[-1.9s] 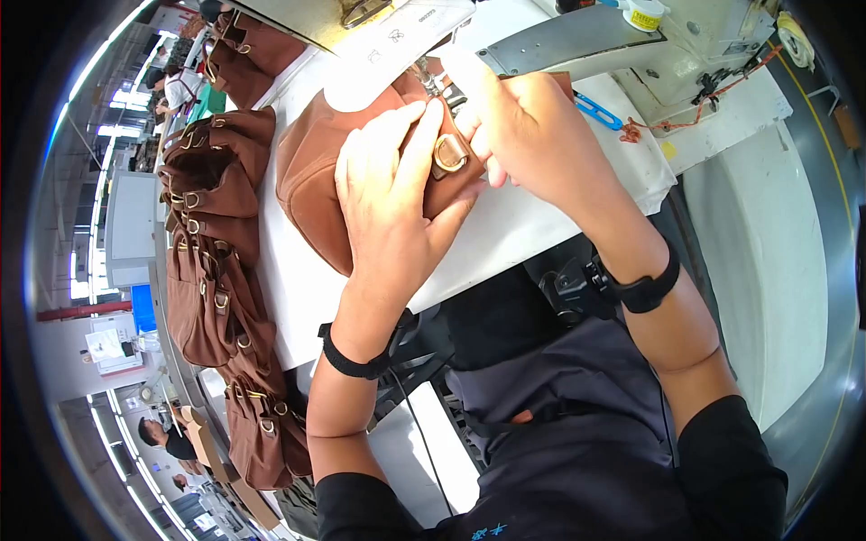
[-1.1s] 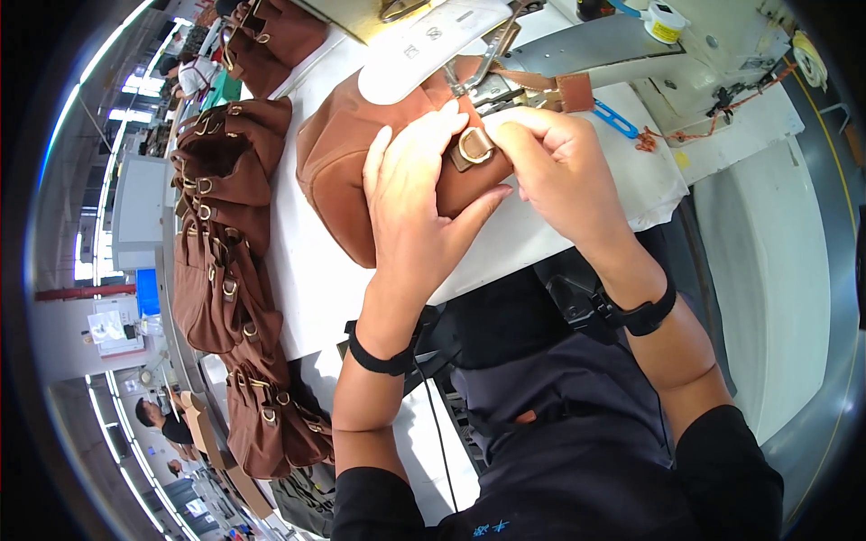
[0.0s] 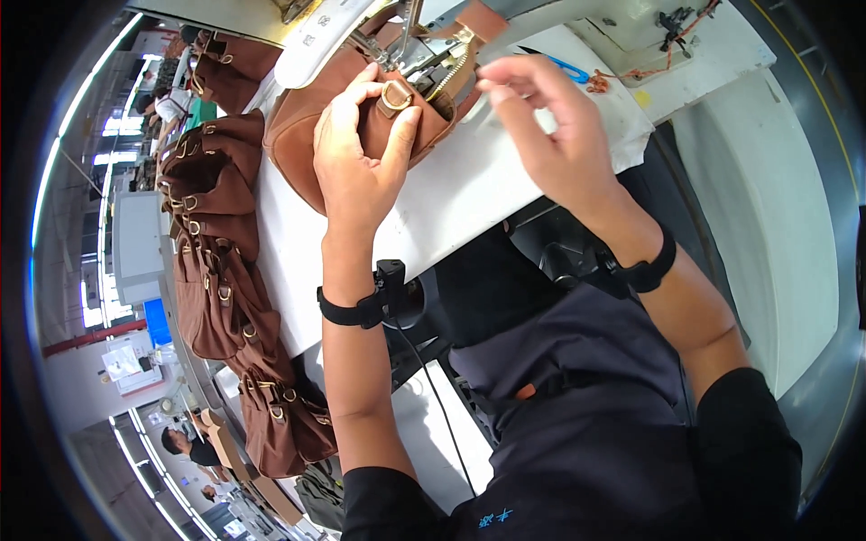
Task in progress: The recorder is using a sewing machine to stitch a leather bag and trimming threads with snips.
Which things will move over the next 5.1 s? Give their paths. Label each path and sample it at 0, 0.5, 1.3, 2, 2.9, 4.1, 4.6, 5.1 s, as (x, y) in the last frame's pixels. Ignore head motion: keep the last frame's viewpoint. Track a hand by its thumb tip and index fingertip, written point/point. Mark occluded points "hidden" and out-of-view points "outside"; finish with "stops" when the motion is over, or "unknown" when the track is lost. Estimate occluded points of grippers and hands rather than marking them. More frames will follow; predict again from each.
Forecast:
brown leather handbag: (349, 115) (345, 101) (337, 117) (336, 122) (331, 115) (316, 106) stops
left hand: (411, 112)/(384, 86) (407, 110)/(385, 98) (407, 111)/(395, 110) (400, 99)/(392, 103) (387, 91)/(372, 86) (403, 133)/(399, 83) stops
right hand: (496, 91)/(488, 78) (443, 122)/(431, 104) (430, 116)/(407, 109) (429, 95)/(419, 104) (432, 95)/(429, 96) (425, 71)/(411, 86) (433, 71)/(430, 86) (448, 44)/(427, 33)

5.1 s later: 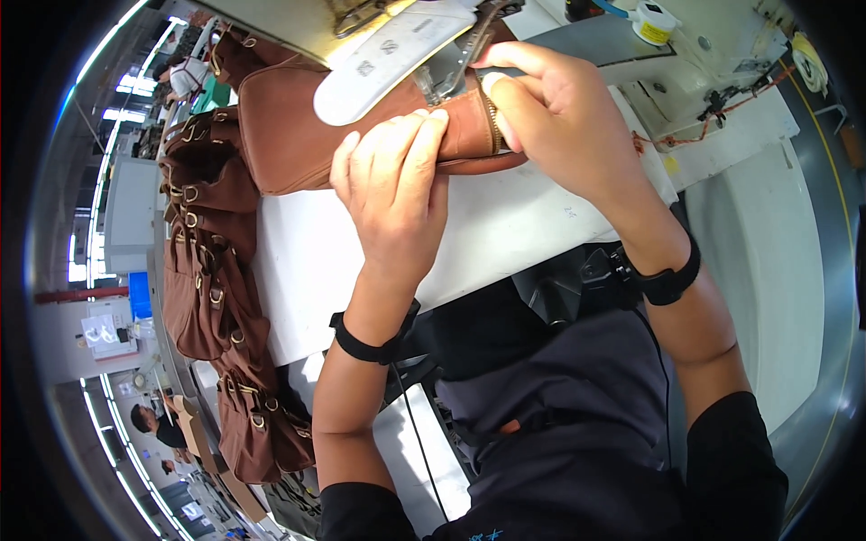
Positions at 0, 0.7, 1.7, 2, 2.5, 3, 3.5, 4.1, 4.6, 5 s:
brown leather handbag: (352, 124) (343, 124) (339, 131) (341, 121) (341, 122) (347, 130) (427, 102) (434, 85) (433, 82) (423, 88)
left hand: (429, 164)/(440, 120) (418, 164)/(440, 125) (433, 170)/(440, 119) (435, 167)/(450, 117) (438, 169)/(444, 119) (439, 182)/(437, 129) (393, 125)/(399, 105) (446, 154)/(435, 108) (430, 153)/(434, 113) (430, 146)/(436, 118)
right hand: (501, 86)/(478, 66) (473, 49)/(440, 74) (497, 128)/(474, 106) (480, 128)/(473, 108) (488, 120)/(472, 101) (520, 107)/(510, 98) (474, 139)/(465, 150) (463, 121)/(467, 153) (476, 93)/(490, 114) (452, 68)/(478, 86)

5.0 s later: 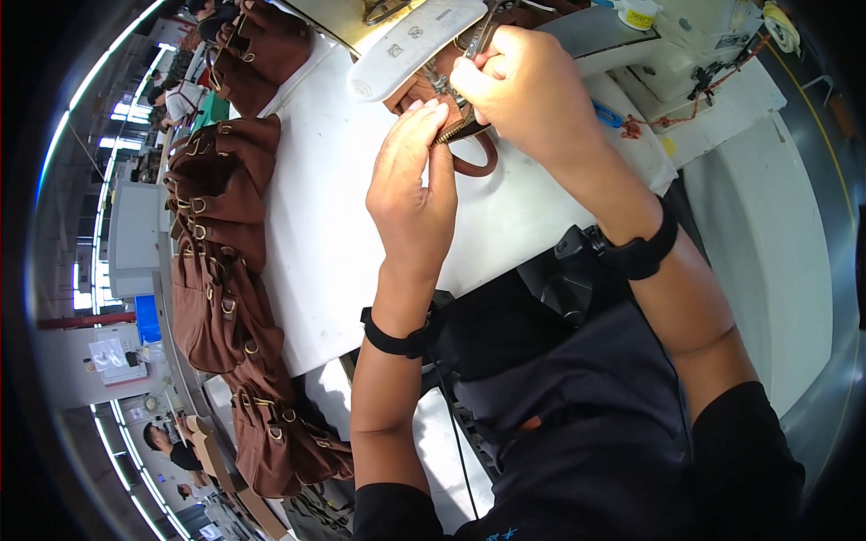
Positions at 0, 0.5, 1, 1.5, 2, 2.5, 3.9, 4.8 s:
brown leather handbag: (430, 84) (436, 81) (441, 76) (448, 72) (451, 73) (404, 77) (425, 94) (289, 251)
blue thread snips: (605, 116) (605, 116) (605, 116) (605, 116) (605, 116) (605, 116) hidden (469, 179)
left hand: (440, 139)/(445, 110) (437, 142)/(446, 114) (439, 142)/(449, 115) (442, 140)/(442, 113) (435, 131)/(436, 105) (443, 151)/(438, 105) (420, 82)/(427, 65) (351, 256)/(314, 209)
right hand: (457, 63)/(481, 79) (465, 110)/(469, 139) (472, 111)/(472, 138) (470, 118)/(466, 140) (488, 102)/(479, 128) unknown

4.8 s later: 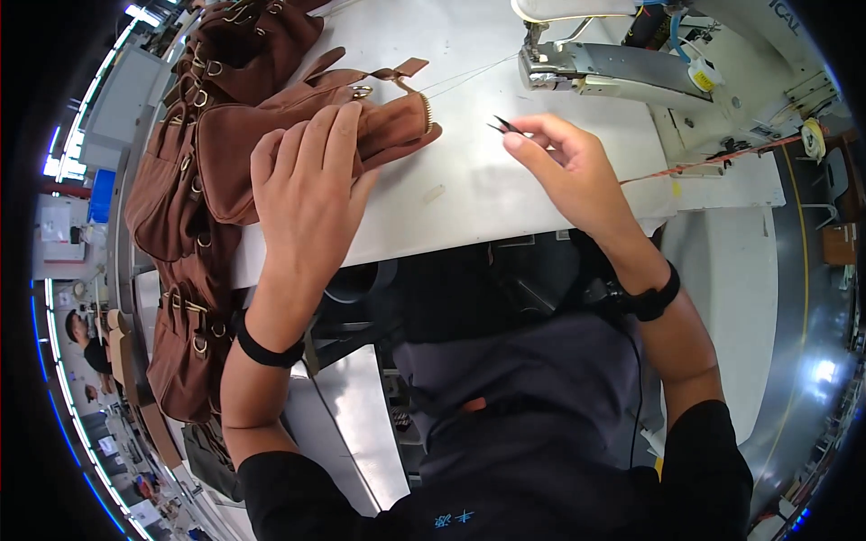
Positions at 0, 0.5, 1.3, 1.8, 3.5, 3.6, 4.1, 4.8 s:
brown leather handbag: (304, 135) (301, 135) (320, 173) (321, 189) (361, 110) (365, 109) stops
blue thread snips: (521, 135) (450, 98) (553, 142) (603, 150) stops
left hand: (361, 168)/(356, 101) (361, 171)/(342, 111) (372, 250)/(355, 203) (390, 217)/(380, 191) (241, 146)/(252, 143) (230, 152)/(245, 139) (195, 170)/(218, 151) (229, 116)/(240, 105)
right hand: (519, 142)/(517, 136) (449, 98)/(444, 115) (531, 145)/(542, 128) (590, 143)/(593, 131) (608, 147)/(608, 141) stops

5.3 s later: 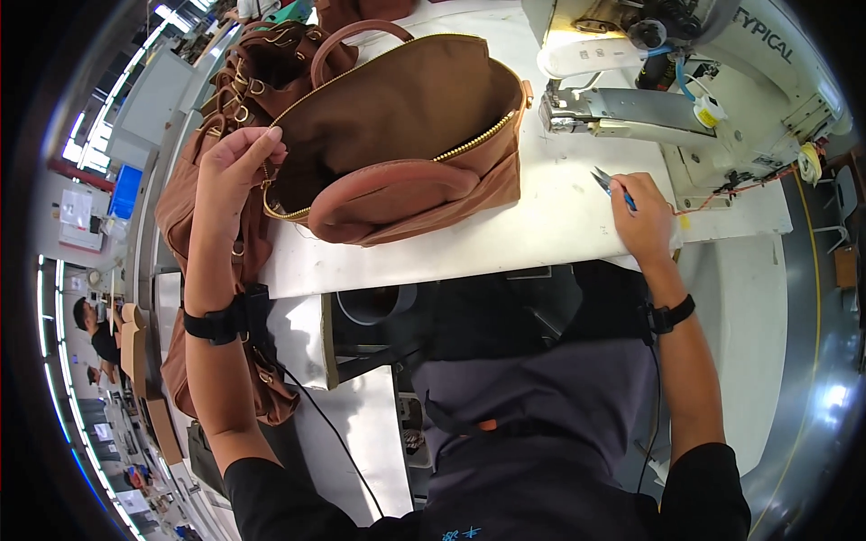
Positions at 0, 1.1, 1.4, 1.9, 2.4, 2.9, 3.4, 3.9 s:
brown leather handbag: (399, 142) (372, 136) (402, 173) (394, 191) (383, 191) (432, 165) (491, 123) (496, 122)
left hand: (273, 130)/(278, 135) (379, 137)/(381, 129) (480, 204)/(475, 181) (481, 171)/(472, 164) (480, 141)/(469, 126) (508, 106)/(477, 117) (589, 73)/(574, 68) (535, 71)/(527, 60)
right hand: (616, 186)/(617, 183) (603, 186)/(604, 187) (606, 185)/(607, 183) (596, 185)/(600, 164) (453, 196)/(449, 206) (494, 177)/(489, 194) (556, 122)/(544, 129) (561, 136)/(542, 139)

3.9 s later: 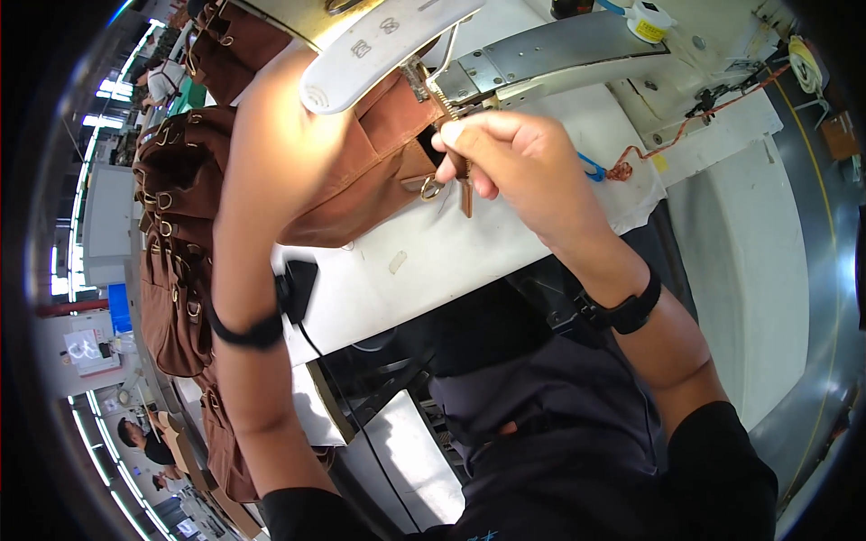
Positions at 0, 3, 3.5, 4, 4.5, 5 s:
brown leather handbag: (365, 156) (346, 151) (353, 148) (328, 151) stops
left hand: (379, 72)/(373, 60) (415, 137)/(425, 114) stops

